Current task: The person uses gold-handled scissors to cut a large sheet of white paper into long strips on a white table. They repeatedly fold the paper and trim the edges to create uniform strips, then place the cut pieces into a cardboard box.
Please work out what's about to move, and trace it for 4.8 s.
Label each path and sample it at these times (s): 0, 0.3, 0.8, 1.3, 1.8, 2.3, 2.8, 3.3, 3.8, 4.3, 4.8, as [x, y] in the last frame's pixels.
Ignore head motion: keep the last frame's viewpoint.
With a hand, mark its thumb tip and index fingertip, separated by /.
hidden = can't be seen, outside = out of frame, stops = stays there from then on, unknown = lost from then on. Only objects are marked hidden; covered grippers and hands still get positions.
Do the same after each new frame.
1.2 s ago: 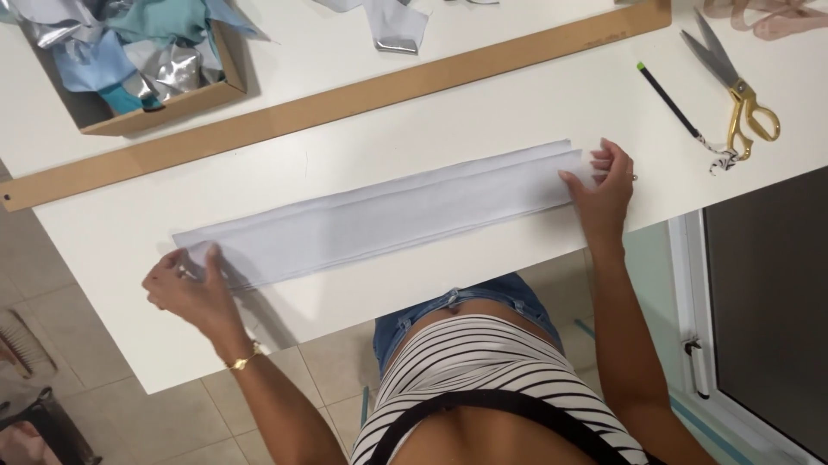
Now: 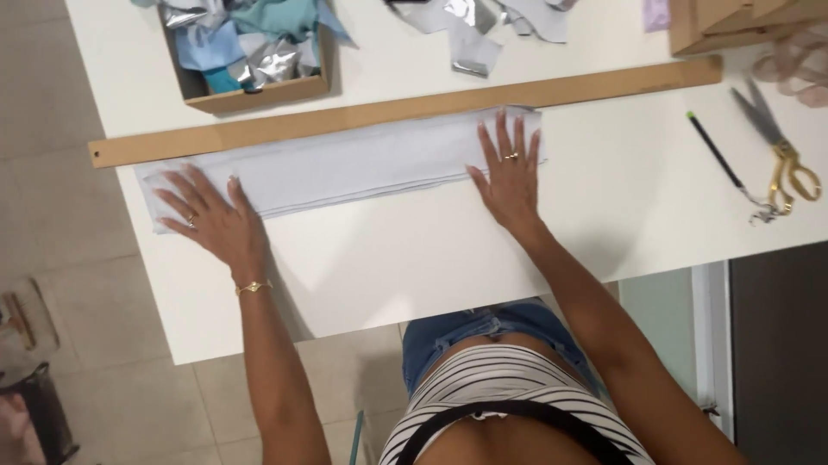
rectangular silver fabric piece with white backing: hidden hidden hidden outside outside outside [643, 131] [586, 250] [528, 196] [557, 223] [562, 233]
left hand: [230, 176]/[176, 165] [300, 241]/[253, 232] [450, 260]/[427, 235] outside outside outside [450, 48]/[409, 138] [714, 229]/[690, 214] [590, 192]/[580, 182] [486, 258]/[493, 248] [502, 298]/[502, 292]
right hand: [467, 163]/[483, 121] [525, 189]/[541, 155] [521, 26]/outside [482, 112]/[484, 72] outside outside outside [604, 233]/[630, 150] [617, 181]/[628, 176] [612, 286]/[608, 280] [621, 300]/[614, 281]

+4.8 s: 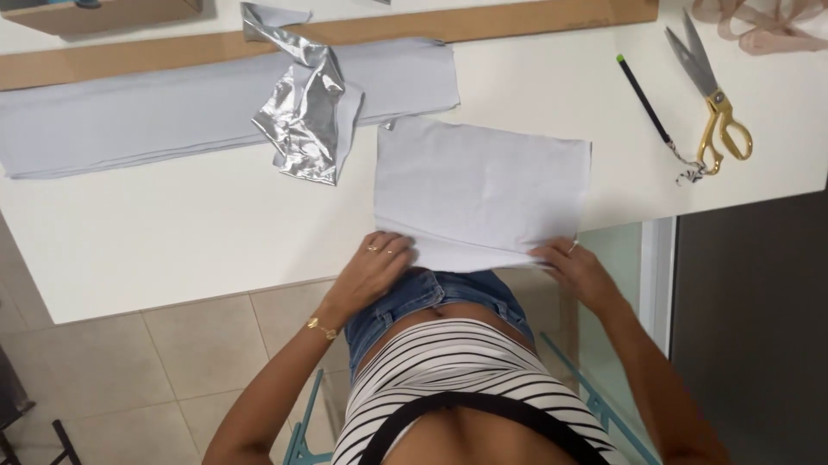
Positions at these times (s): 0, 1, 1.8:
rectangular silver fabric piece with white backing: [481, 196] [499, 171] [476, 179]
left hand: [412, 262]/[414, 256] [461, 211]/[462, 169] [431, 216]/[440, 176]
right hand: [540, 267]/[535, 247] [589, 158]/[605, 158] [529, 196]/[555, 173]

